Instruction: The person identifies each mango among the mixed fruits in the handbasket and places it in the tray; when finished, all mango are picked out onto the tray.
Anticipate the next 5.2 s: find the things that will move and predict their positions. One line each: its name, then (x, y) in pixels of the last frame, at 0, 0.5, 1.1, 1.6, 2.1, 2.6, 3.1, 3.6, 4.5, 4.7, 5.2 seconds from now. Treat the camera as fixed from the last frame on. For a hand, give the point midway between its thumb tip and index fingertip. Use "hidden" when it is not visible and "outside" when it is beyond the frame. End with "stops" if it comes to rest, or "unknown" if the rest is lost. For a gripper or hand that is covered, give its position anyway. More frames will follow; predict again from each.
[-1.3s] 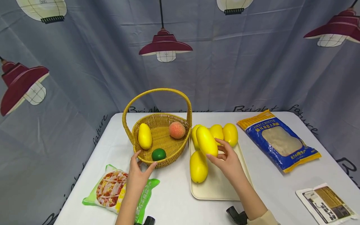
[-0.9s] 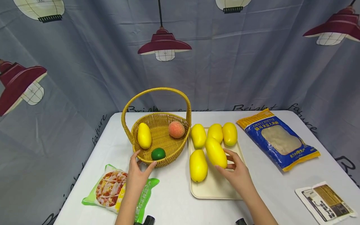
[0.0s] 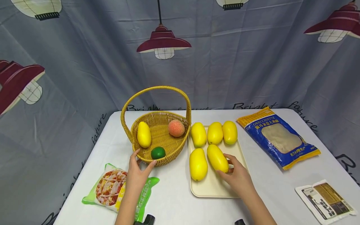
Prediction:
right hand: (224, 163) (221, 163) (221, 162) (221, 162) (214, 144) (182, 133) (162, 132) (154, 133) (148, 132) (147, 131) (149, 128)

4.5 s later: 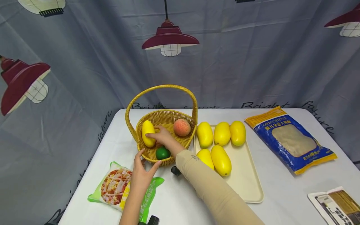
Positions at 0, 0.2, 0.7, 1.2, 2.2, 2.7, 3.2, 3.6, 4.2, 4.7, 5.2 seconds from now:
yellow mango: (148, 134) (148, 133) (148, 130) (155, 125) (204, 125) (236, 137) (250, 152) (247, 158) (244, 160) (243, 161) (241, 160)
green lime: (163, 153) (163, 153) (163, 153) (169, 150) (177, 144) stops
right hand: (153, 131) (152, 131) (154, 127) (161, 123) (214, 124) (246, 137) (260, 151) (255, 157) (251, 159) stops

